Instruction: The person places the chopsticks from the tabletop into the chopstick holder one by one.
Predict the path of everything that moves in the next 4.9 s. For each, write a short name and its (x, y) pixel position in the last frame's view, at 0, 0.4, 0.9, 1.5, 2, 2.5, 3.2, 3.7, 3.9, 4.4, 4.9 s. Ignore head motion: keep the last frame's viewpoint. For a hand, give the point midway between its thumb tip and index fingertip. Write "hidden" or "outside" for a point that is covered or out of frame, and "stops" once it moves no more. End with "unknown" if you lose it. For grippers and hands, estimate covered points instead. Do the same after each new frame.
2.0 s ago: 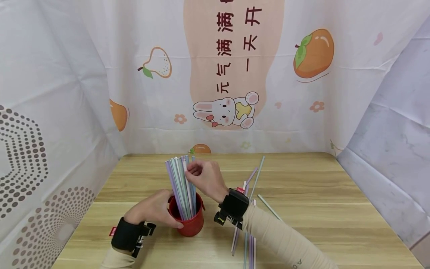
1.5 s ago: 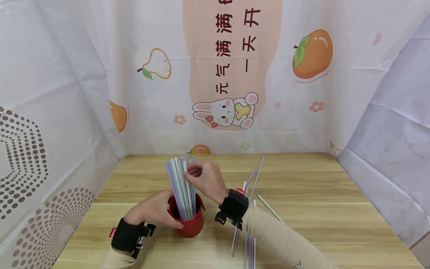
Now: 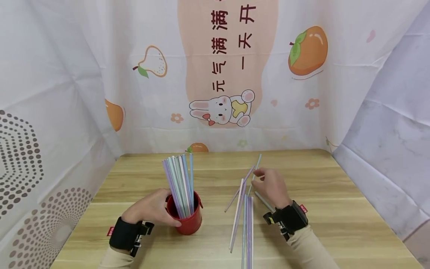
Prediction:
pale green straw-like chopstick: (267, 205) (267, 205) (268, 205) (266, 201) (260, 193) (242, 185) (217, 178) (206, 174) (199, 168) (186, 165) (184, 173)
right hand: (258, 179) (266, 196) (270, 203) (269, 198) (257, 180) (241, 166) (220, 159) (209, 155) (201, 151) (188, 144) (185, 153)

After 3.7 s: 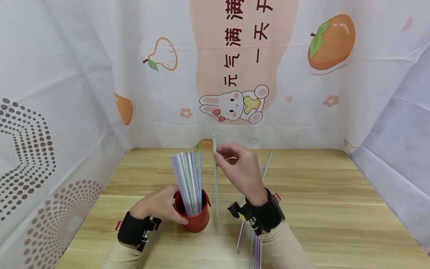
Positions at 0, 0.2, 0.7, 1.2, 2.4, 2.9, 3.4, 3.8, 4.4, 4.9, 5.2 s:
pale green straw-like chopstick: (216, 176) (210, 170) (197, 165) (194, 173) (196, 186) (195, 187) (195, 187) hidden hidden hidden hidden
right hand: (219, 154) (211, 149) (198, 141) (194, 150) (194, 169) (194, 171) (194, 171) (202, 169) (266, 157) (276, 162) (276, 164)

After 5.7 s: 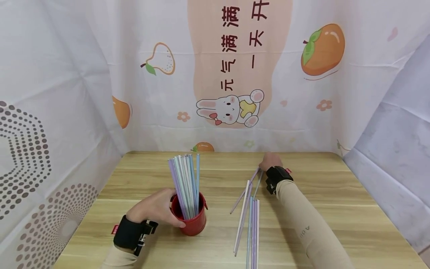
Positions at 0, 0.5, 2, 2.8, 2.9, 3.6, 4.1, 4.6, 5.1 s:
light blue straw-like chopstick: (260, 178) (264, 180) (268, 179) (258, 171) (255, 168) (243, 161) (230, 157) (220, 156) (212, 156)
right hand: (269, 167) (270, 167) (275, 165) (262, 158) (260, 157) (247, 146) (234, 142) (224, 141) (216, 142)

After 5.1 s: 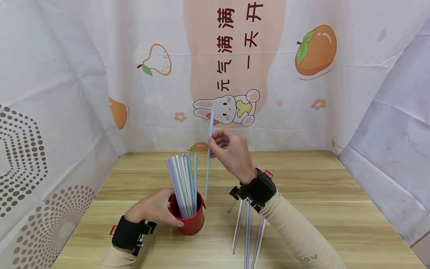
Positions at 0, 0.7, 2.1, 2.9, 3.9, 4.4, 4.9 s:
light blue straw-like chopstick: (209, 153) (200, 156) (191, 179) (191, 185) (192, 187) stops
right hand: (213, 141) (204, 146) (194, 171) (196, 179) (194, 186) (194, 187) (205, 177)

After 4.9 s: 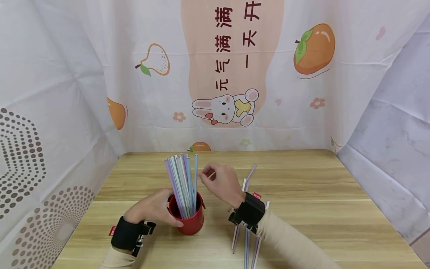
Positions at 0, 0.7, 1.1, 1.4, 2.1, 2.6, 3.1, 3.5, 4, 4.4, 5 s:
pale pink straw-like chopstick: (236, 230) (236, 230) (236, 230) (236, 230) (238, 215) (238, 214) (237, 212) (231, 211) (227, 206) (222, 202) (208, 186)
right hand: (205, 177) (235, 173) (245, 177) (247, 185) (247, 190) (247, 187) (242, 184) (238, 179) (232, 170) (228, 165) (216, 151)

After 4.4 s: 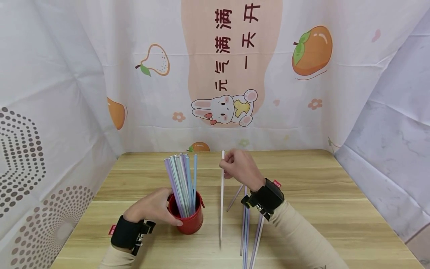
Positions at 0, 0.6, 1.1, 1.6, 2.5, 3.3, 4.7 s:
pale pink straw-like chopstick: (222, 195) (210, 182) (204, 168) (203, 166) (196, 178) (195, 186) (194, 187)
right hand: (227, 165) (215, 151) (214, 141) (212, 141) (200, 156) (197, 168) (202, 167)

